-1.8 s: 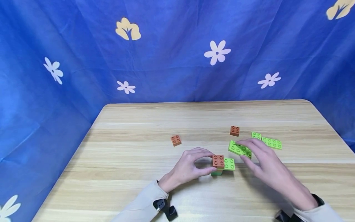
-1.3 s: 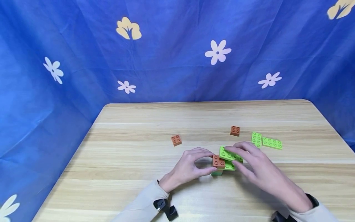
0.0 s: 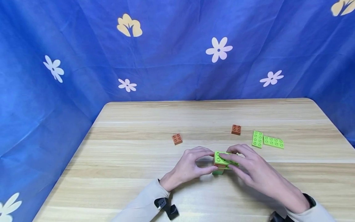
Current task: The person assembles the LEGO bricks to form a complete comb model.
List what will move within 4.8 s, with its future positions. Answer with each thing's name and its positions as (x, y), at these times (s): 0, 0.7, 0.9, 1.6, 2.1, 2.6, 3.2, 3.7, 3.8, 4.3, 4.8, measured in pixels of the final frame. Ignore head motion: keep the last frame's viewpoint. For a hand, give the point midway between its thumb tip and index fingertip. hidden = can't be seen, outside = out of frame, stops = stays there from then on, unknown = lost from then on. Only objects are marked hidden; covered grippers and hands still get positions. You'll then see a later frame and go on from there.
left hand: (208, 164) (208, 160) (208, 159) (207, 160) (207, 160) (207, 160) (207, 160) (206, 160) (206, 160) (204, 159) (203, 156)

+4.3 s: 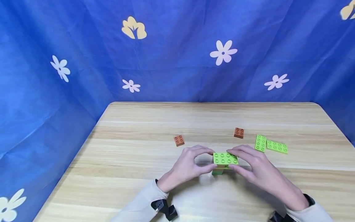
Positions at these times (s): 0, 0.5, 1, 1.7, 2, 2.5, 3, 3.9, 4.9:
brown 2x2 LEGO brick: (179, 141) (179, 141) (179, 141) (179, 141) (179, 141) (182, 142) (186, 143) (199, 147) (213, 153)
left hand: (207, 161) (205, 159) (177, 142) (171, 142) (170, 141) (172, 142) (176, 143) (190, 147) (205, 153)

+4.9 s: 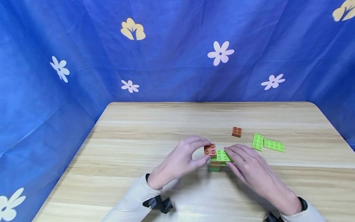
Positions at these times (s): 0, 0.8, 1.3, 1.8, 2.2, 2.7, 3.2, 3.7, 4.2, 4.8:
brown 2x2 LEGO brick: (210, 150) (216, 152) stops
left hand: (203, 151) (207, 153) (209, 153) (210, 153) (210, 152) (210, 153) (210, 154) (210, 154) (208, 154) (205, 155)
right hand: (217, 156) (217, 155) (217, 155) (217, 154) (217, 154) (217, 154) (217, 155) (217, 156) (218, 156) (224, 154)

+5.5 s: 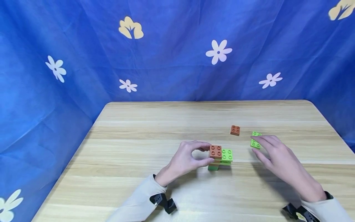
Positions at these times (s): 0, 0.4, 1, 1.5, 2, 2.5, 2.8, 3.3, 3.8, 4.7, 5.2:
lime green 2x4 LEGO plate: (272, 141) (272, 141) (270, 143) (270, 143) (270, 145) (269, 145) (268, 143) (265, 141) (262, 138) (247, 136) (237, 139)
right hand: (242, 143) (253, 144) (259, 144) (262, 144) (262, 146) (262, 147) (261, 144) (259, 142) (254, 139) (237, 135) (229, 138)

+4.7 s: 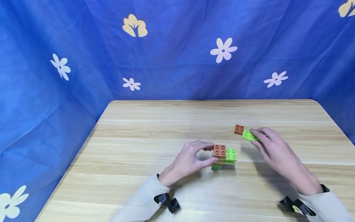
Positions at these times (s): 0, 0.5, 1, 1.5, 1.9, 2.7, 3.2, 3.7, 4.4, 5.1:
lime green 2x4 LEGO plate: (252, 136) (243, 139) (234, 145) (228, 148) stops
right hand: (242, 135) (234, 138) (224, 143) (218, 148) (217, 149) stops

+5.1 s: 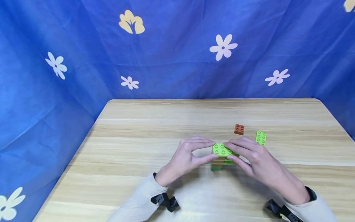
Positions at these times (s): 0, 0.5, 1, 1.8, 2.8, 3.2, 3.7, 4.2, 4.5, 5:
right hand: (218, 151) (217, 152) (218, 151) (218, 151) (235, 133) (235, 132) (232, 130) stops

